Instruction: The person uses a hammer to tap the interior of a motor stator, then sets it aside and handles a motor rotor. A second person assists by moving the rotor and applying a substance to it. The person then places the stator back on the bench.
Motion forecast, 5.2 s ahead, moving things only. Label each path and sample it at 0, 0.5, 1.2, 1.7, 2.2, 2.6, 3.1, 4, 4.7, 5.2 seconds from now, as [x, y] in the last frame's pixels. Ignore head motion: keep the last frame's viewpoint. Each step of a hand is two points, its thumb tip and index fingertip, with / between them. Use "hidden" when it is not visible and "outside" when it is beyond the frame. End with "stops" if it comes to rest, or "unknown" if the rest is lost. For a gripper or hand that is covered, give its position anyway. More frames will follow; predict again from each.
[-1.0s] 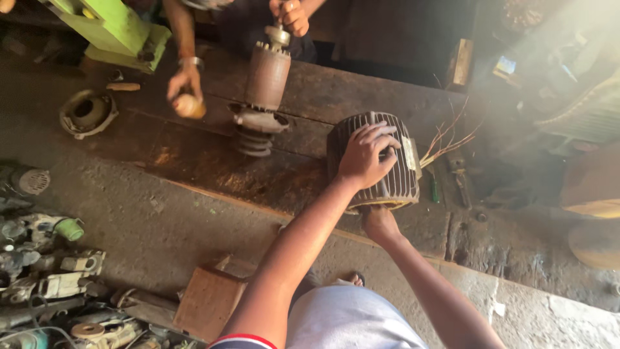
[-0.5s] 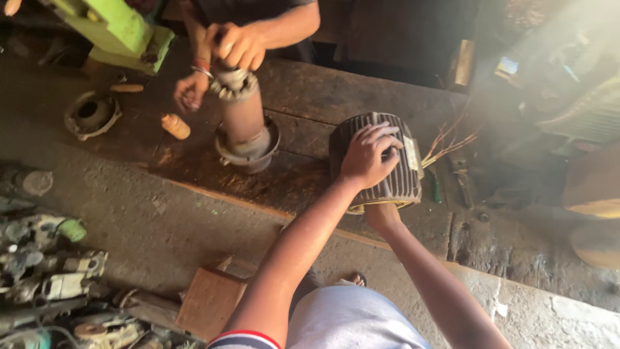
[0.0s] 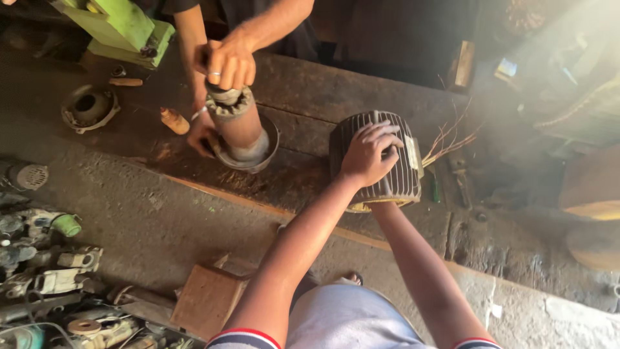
left hand: [394, 148]/[397, 145] [394, 148]/[396, 145] [390, 148]/[392, 144] [388, 147]/[391, 145] [387, 144]/[392, 128] [387, 145]/[392, 129] [386, 142]/[389, 127] [391, 148]/[393, 134] stops
right hand: [360, 181]/[359, 161] [356, 182]/[359, 161] [383, 186]/[369, 174] [383, 165]/[367, 152] [385, 179]/[373, 168] [372, 180]/[367, 169] [360, 200]/[358, 181] [360, 204]/[353, 190] [357, 184]/[359, 164] [357, 201]/[357, 180]

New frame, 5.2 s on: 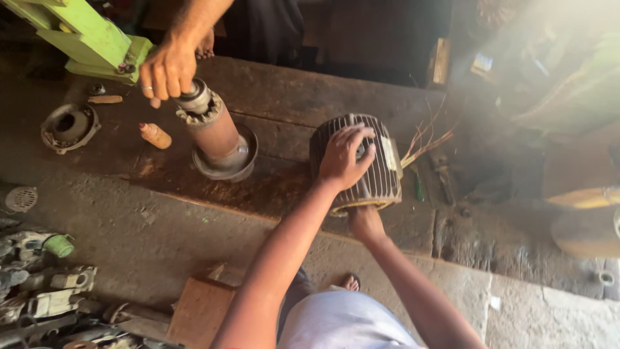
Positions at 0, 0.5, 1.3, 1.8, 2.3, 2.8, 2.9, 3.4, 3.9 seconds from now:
right hand: [345, 203]/[344, 182] [347, 207]/[347, 189] [364, 182]/[356, 168] [364, 180]/[351, 172] [342, 195]/[349, 173] [348, 195]/[348, 175] [353, 207]/[350, 186] [354, 208]/[352, 197] [345, 187]/[348, 167]

